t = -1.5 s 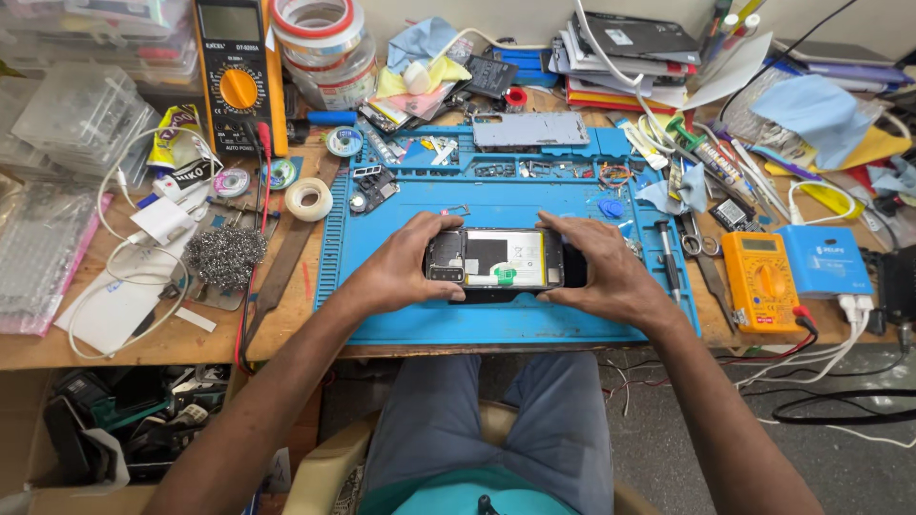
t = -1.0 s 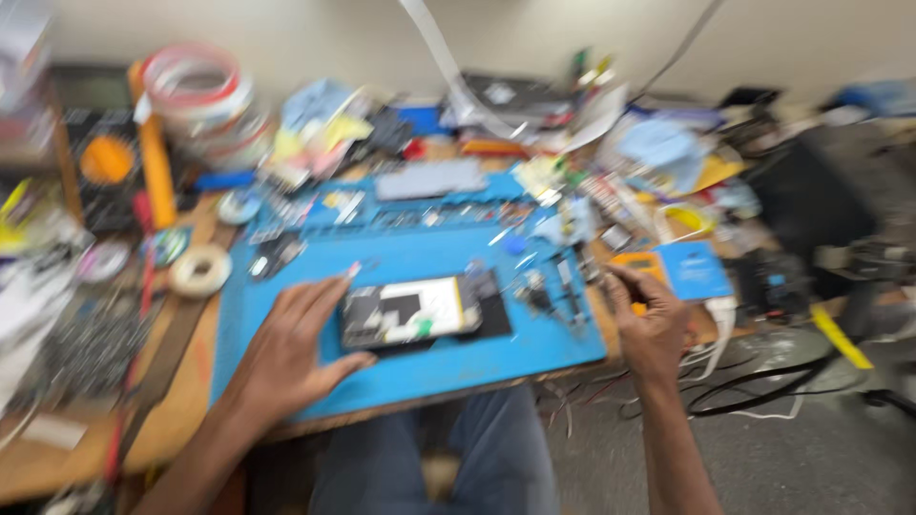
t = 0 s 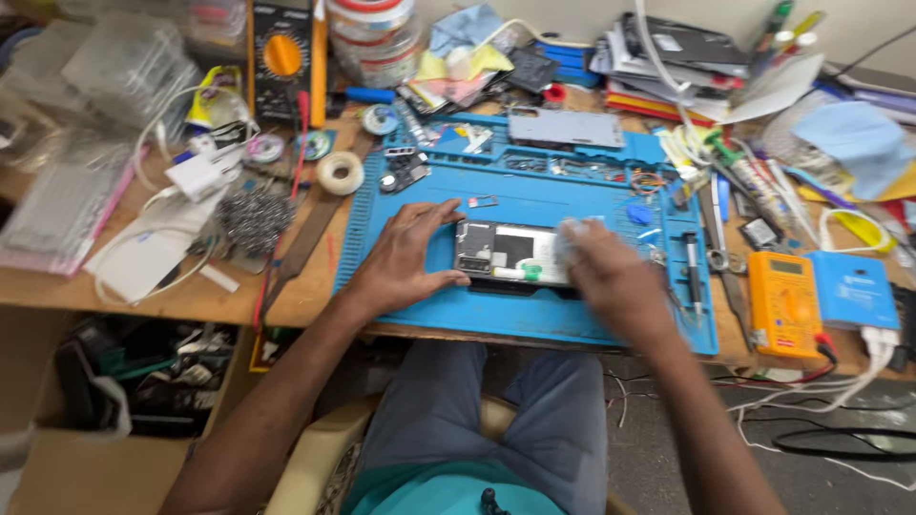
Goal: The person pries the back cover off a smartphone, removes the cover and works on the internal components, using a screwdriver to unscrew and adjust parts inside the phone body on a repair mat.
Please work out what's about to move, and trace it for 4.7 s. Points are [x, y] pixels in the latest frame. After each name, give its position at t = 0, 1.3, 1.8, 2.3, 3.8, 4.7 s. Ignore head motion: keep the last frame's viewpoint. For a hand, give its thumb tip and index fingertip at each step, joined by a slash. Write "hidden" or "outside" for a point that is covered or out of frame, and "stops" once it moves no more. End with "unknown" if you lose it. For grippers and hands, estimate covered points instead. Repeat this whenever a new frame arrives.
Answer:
opened smartphone with exposed battery: [515, 253] [522, 255] [518, 254] [520, 253] [546, 253] [535, 252]
small light blue cleaning cloth: [578, 236] [508, 250] [590, 233] [533, 234] [647, 261] [646, 261]
small black camera lens cover: [474, 263] hidden [474, 267] [484, 245] hidden [471, 247]
left hand: [464, 285]/[456, 198] [463, 285]/[467, 220] [464, 290]/[457, 211] [458, 285]/[460, 195] [504, 281]/[500, 256] [462, 253]/[469, 234]
right hand: [570, 267]/[573, 226] [443, 349]/[476, 272] [512, 315]/[555, 242] [509, 302]/[533, 246] [646, 287]/[655, 276] [647, 287]/[654, 275]

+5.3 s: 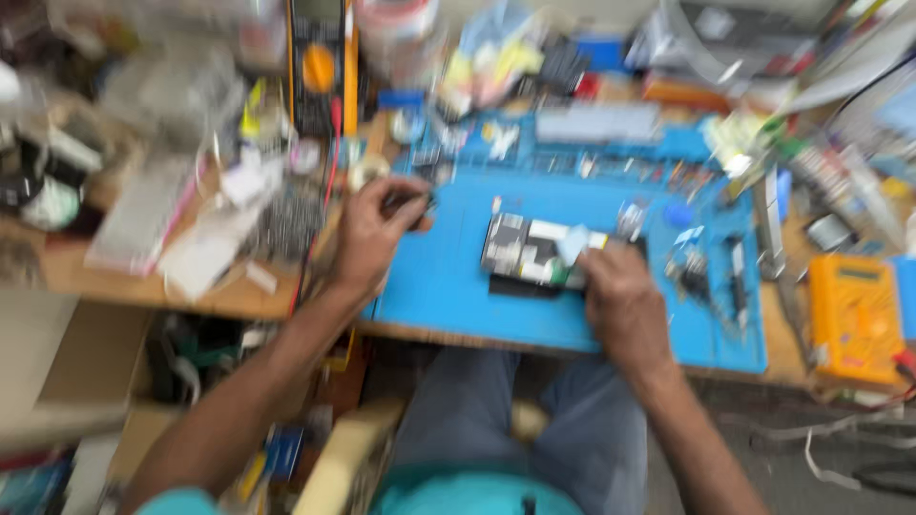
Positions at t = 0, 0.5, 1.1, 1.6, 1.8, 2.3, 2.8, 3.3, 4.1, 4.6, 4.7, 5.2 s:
opened smartphone with exposed battery: [544, 253] [544, 253] [544, 253] [549, 254] [546, 252] [547, 247] [547, 247] [552, 248] [565, 253] [572, 255] stops
small light blue cleaning cloth: [575, 245] [610, 245] [634, 248] [812, 272] [773, 254] stops
small black camera lens cover: [425, 205] [535, 116] [567, 120] stops
black and silver precision screwdriver: [739, 279] [739, 279] [739, 279] [739, 279] [739, 279] [731, 260] [725, 263] [728, 280] [599, 241] [677, 238] stops
left hand: [423, 203]/[425, 192] [528, 105]/[532, 100] [553, 116]/[554, 109] [498, 282]/[515, 205] [505, 286]/[517, 212] [491, 289]/[499, 218] [482, 290]/[484, 238] [492, 279]/[500, 198] [513, 284]/[513, 213] [506, 284]/[509, 206] stops
right hand: [594, 276]/[579, 254] [629, 268]/[631, 251] [660, 260]/[661, 242] [869, 261]/[869, 249] [782, 275]/[806, 240] [716, 281]/[733, 250] [722, 280]/[744, 250] [716, 281]/[792, 242] [579, 256]/[637, 212] [649, 241]/[757, 232] stops

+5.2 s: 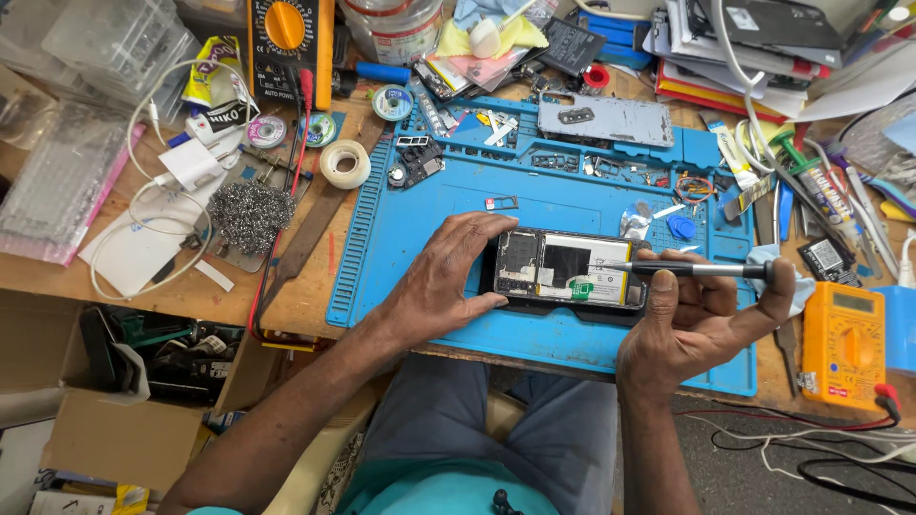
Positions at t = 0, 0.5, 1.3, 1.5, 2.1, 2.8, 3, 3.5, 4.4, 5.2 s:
black and silver precision screwdriver: [690, 269] [691, 268] [615, 243] [541, 239] [525, 243] [502, 222] [503, 217] [509, 223] [527, 232] [573, 210]
left hand: [500, 304]/[513, 220] [476, 199]/[453, 104] [394, 29]/[440, 56] [507, 144]/[517, 137] [475, 73]/[489, 61] [499, 252]/[546, 202] [497, 246]/[560, 191] [500, 259]/[569, 188] [498, 195]/[506, 184] [480, 249]/[492, 237]
right hand: [664, 271]/[784, 274] [667, 272]/[780, 275] [594, 250]/[688, 226] [529, 256]/[580, 219] [508, 259]/[548, 224] [503, 236]/[504, 190] [501, 235]/[498, 181] [495, 238]/[500, 185] [513, 252]/[555, 173] [547, 220]/[656, 165]

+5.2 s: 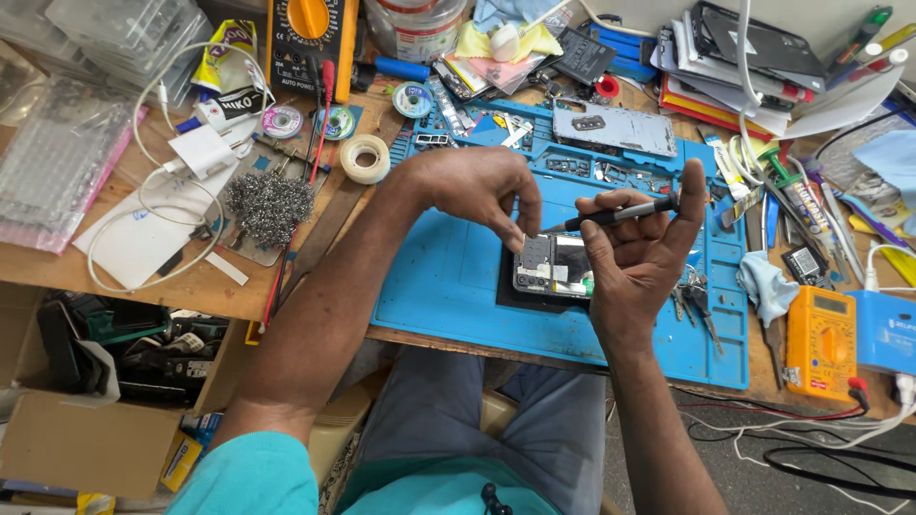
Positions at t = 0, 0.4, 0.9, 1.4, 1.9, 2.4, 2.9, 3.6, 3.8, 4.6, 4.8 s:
black and silver precision screwdriver: [613, 215] [600, 222] [578, 222] [536, 214] [537, 210] [543, 209] [554, 207] [596, 197] [688, 216] [760, 308] [751, 304]
left hand: [515, 249]/[525, 237] [477, 229]/[481, 217] [493, 227]/[504, 218] [521, 224]/[566, 178] [536, 234]/[587, 174] [532, 237]/[581, 185] [519, 214]/[546, 174] [516, 238]/[520, 230] [479, 226]/[483, 219] [571, 256]/[580, 191] [578, 311]/[610, 236]
right hand: [586, 223]/[695, 175] [568, 229]/[660, 185] [546, 231]/[610, 182] [535, 219]/[538, 156] [544, 220]/[547, 161] [541, 220]/[552, 155] [541, 229]/[571, 148] [568, 213]/[669, 151] [650, 219]/[792, 193] [736, 304]/[848, 315] [720, 300]/[830, 306]

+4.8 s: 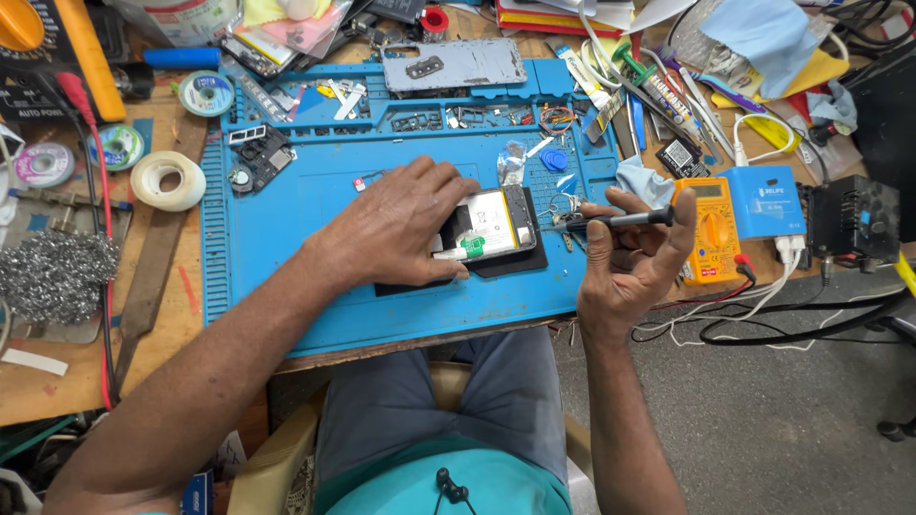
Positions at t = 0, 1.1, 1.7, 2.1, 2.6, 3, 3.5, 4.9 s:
black and silver precision screwdriver: [618, 220] [585, 212] [562, 195] [574, 202] [565, 203] [568, 199] [581, 184] [567, 181]
left hand: [459, 278]/[470, 189] [448, 275]/[470, 196] [499, 234]/[528, 177] [495, 281]/[526, 198] [495, 277]/[521, 197] [495, 277]/[520, 197] [495, 273]/[521, 192] outside
right hand: [592, 224]/[685, 202] [550, 220]/[619, 180] [551, 214]/[575, 152] [555, 212]/[603, 168] [548, 219]/[584, 158] [553, 217]/[595, 149] [568, 194]/[623, 133] [563, 192]/[594, 131]

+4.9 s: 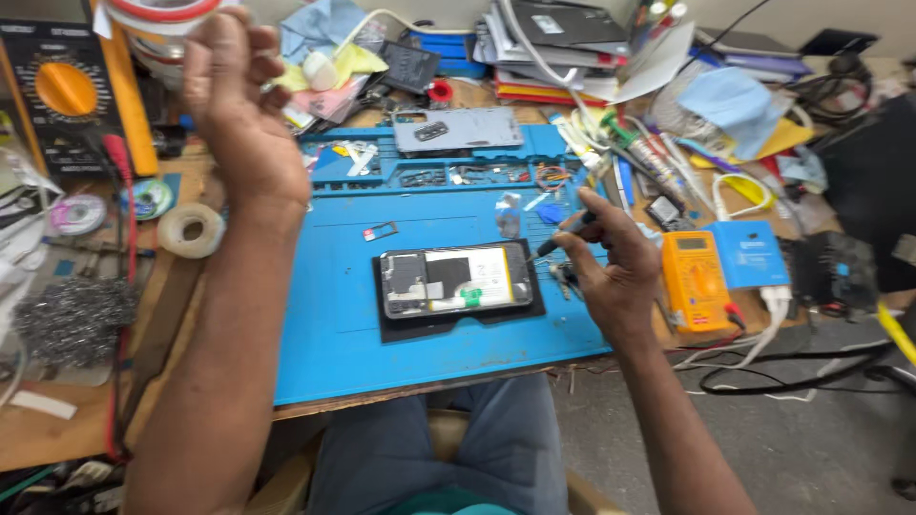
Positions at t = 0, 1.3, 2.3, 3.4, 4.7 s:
opened smartphone with exposed battery: [455, 280] [455, 280] [455, 280] [455, 280] [488, 293]
black and silver precision screwdriver: [563, 235] [563, 219] [573, 224] [592, 229] [659, 266]
left hand: [223, 26]/[240, 19] [558, 264]/[589, 192] [558, 260]/[577, 204] [503, 252]/[507, 244] [534, 264]/[533, 252]
right hand: [559, 244]/[586, 190] [560, 230]/[574, 190] [555, 247]/[586, 195] [565, 249]/[632, 190] [630, 275]/[723, 252]

